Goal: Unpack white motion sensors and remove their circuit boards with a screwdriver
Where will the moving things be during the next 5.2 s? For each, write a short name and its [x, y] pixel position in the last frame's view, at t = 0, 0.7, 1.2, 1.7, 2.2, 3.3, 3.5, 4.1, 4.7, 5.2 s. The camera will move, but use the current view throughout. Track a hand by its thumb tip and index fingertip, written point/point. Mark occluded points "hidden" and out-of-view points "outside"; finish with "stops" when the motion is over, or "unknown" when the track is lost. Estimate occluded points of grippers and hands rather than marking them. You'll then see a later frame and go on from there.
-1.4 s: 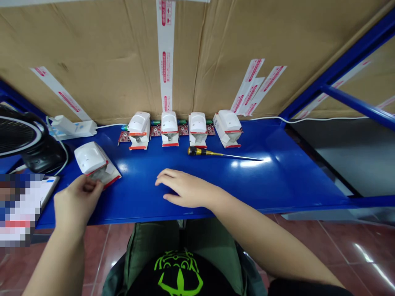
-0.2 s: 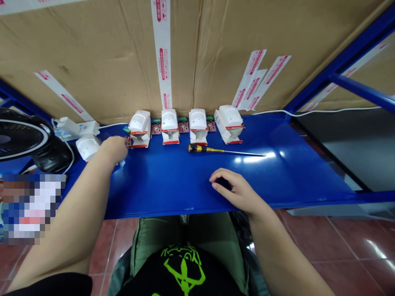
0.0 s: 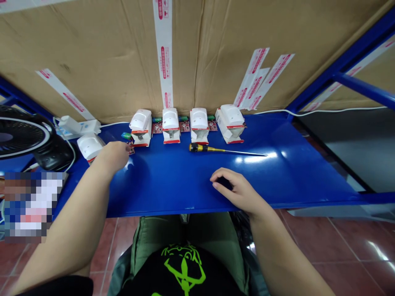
white motion sensor front cover: [90, 147] [90, 147] [90, 147] [93, 148] [95, 150] [161, 162] [175, 159] [175, 167] [180, 165] [193, 157]
white motion sensor back plate: hidden hidden hidden hidden hidden hidden hidden [175, 175] [180, 176] [167, 163]
red circuit board with green-blue battery pack: hidden [152, 171] [205, 165] [204, 167] [224, 162] [231, 159] stops
right hand: [212, 181]/[210, 183] [211, 182]/[210, 184] [216, 178]/[216, 182] [199, 191]/[191, 175] [219, 179]/[216, 172] [184, 175]/[179, 168] [181, 181]/[180, 163] [185, 173]/[178, 165] [186, 173]/[185, 161] [199, 162]/[199, 151]

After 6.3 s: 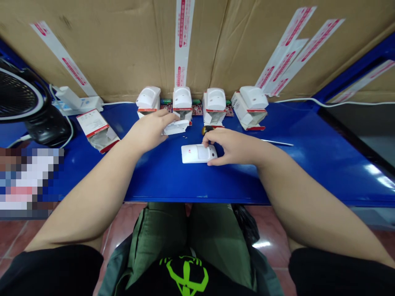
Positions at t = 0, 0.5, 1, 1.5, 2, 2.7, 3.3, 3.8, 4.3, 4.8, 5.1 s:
white motion sensor front cover: [199, 153] [208, 154] [232, 122] [214, 121] [194, 140] [150, 138] [148, 134] stops
white motion sensor back plate: [176, 127] [178, 128] [189, 155] [191, 159] [191, 159] [191, 159] [191, 158] [191, 157] [191, 157] [189, 161] [188, 162]
red circuit board with green-blue battery pack: [248, 148] [248, 148] [248, 148] [248, 148] [248, 148] [248, 148] [225, 151] [218, 151] [219, 141] [193, 150] [194, 153]
left hand: [162, 133]/[176, 120] [175, 142]/[170, 128] [183, 167]/[187, 153] [182, 140]/[176, 133] [188, 152]/[196, 128] [148, 143]/[153, 128] [180, 171]/[191, 149] [180, 170]/[191, 150] [182, 173]/[194, 144] [184, 172]/[192, 143] [182, 171]/[190, 139]
right hand: [208, 163]/[206, 151] [219, 159]/[213, 147] [237, 134]/[238, 122] [218, 132]/[219, 117] [196, 152]/[198, 137] [236, 116]/[240, 119] [217, 157]/[215, 147] [214, 162]/[199, 148] [213, 152]/[200, 138] [186, 162]/[177, 143] [187, 163]/[177, 149]

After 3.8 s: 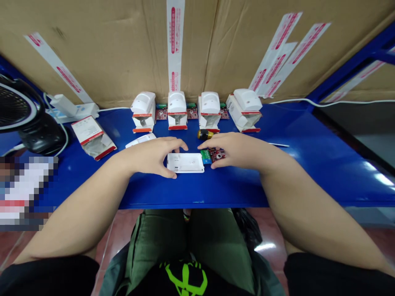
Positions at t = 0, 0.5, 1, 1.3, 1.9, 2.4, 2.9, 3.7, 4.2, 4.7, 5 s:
red circuit board with green-blue battery pack: [215, 155] [215, 145] [187, 156] [188, 158] [190, 161] [190, 159] [190, 158] [193, 160] stops
left hand: [175, 176]/[186, 154] [177, 179]/[189, 148] [180, 177]/[186, 148] [177, 177]/[184, 144] [174, 172]/[183, 147] [173, 172]/[183, 148] [180, 169]/[181, 155] [179, 161]/[186, 157] [180, 148]/[185, 153] [175, 138]/[185, 139] [174, 143]/[184, 149]
right hand: [210, 166]/[195, 153] [208, 157]/[194, 143] [180, 169]/[171, 149] [182, 169]/[171, 154] [184, 170]/[175, 158] [183, 167]/[179, 159] [183, 168]/[181, 155] [191, 163]/[191, 164] [191, 160]/[192, 163] stops

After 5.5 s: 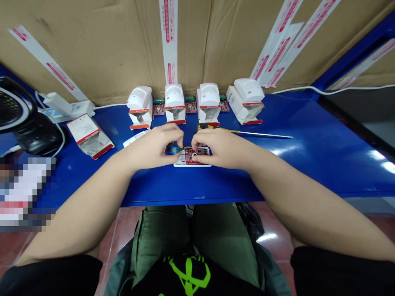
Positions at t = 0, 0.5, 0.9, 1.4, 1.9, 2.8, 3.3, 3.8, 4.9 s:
white motion sensor back plate: [191, 160] [190, 157] [190, 157] [190, 156] [190, 156] [190, 153] stops
left hand: [177, 152]/[177, 151] [181, 155]/[178, 153] [180, 153]/[179, 151] [172, 151]/[180, 148] [171, 157]/[178, 155] [175, 156]/[180, 147] [178, 158]/[181, 144] [178, 156]/[184, 148] [180, 141]/[189, 141]
right hand: [192, 159]/[194, 154] [201, 165]/[191, 150] [199, 164]/[188, 155] stops

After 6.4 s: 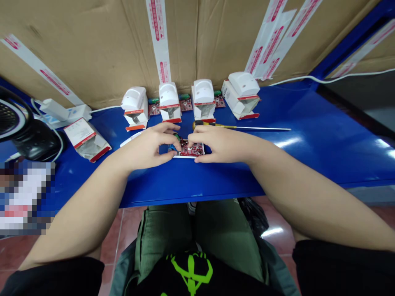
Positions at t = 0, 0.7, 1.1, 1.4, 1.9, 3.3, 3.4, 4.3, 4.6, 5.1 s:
white motion sensor back plate: [186, 150] [186, 150] [186, 150] [186, 148] [187, 141] [186, 142] [186, 142] [184, 142] [185, 142] [186, 145]
red circuit board with green-blue battery pack: [189, 148] [189, 148] [189, 148] [189, 147] [188, 140] [188, 142] stops
left hand: [173, 152]/[178, 154] [177, 157]/[177, 150] [176, 151]/[172, 148] [176, 151]/[177, 138] [179, 146]/[180, 140] [194, 146]/[181, 139] [196, 147]/[181, 139] [187, 144]/[181, 140] [183, 151]/[180, 139] [186, 153]/[181, 142]
right hand: [194, 161]/[190, 153] [194, 162]/[191, 152] [194, 160]/[191, 152] [196, 158]/[190, 151] [185, 145]/[187, 138] [181, 147]/[188, 138] [182, 147]/[187, 138] [184, 140]/[188, 140] [185, 141]/[186, 141] [188, 143]/[187, 144]

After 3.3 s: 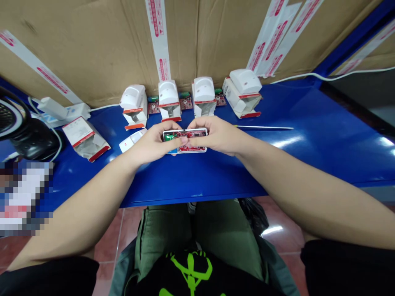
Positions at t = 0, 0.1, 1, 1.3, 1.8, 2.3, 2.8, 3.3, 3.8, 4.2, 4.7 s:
white motion sensor back plate: [185, 141] [185, 141] [184, 141] [185, 142] [186, 144] [185, 143] [184, 144] [183, 145] [197, 154] [168, 159] [166, 159]
red circuit board with green-blue battery pack: [188, 141] [187, 141] [186, 142] [186, 142] [187, 144] [187, 143] [186, 144] [186, 145] [199, 154] [168, 161] [165, 159]
left hand: [194, 146]/[180, 138] [196, 146]/[181, 138] [187, 143]/[180, 139] [183, 150]/[180, 139] [185, 153]/[180, 141] [185, 153]/[180, 139] [183, 151]/[182, 139] [186, 152]/[180, 140] [159, 129]/[159, 131] [173, 156]/[169, 150] [163, 175]/[168, 146]
right hand: [180, 147]/[187, 137] [181, 147]/[187, 137] [183, 139]/[188, 139] [184, 140]/[186, 140] [188, 143]/[186, 143] [186, 142]/[191, 141] [184, 142]/[189, 140] [186, 143]/[185, 138] [200, 151]/[206, 146] [181, 153]/[185, 153] [175, 133]/[176, 137]

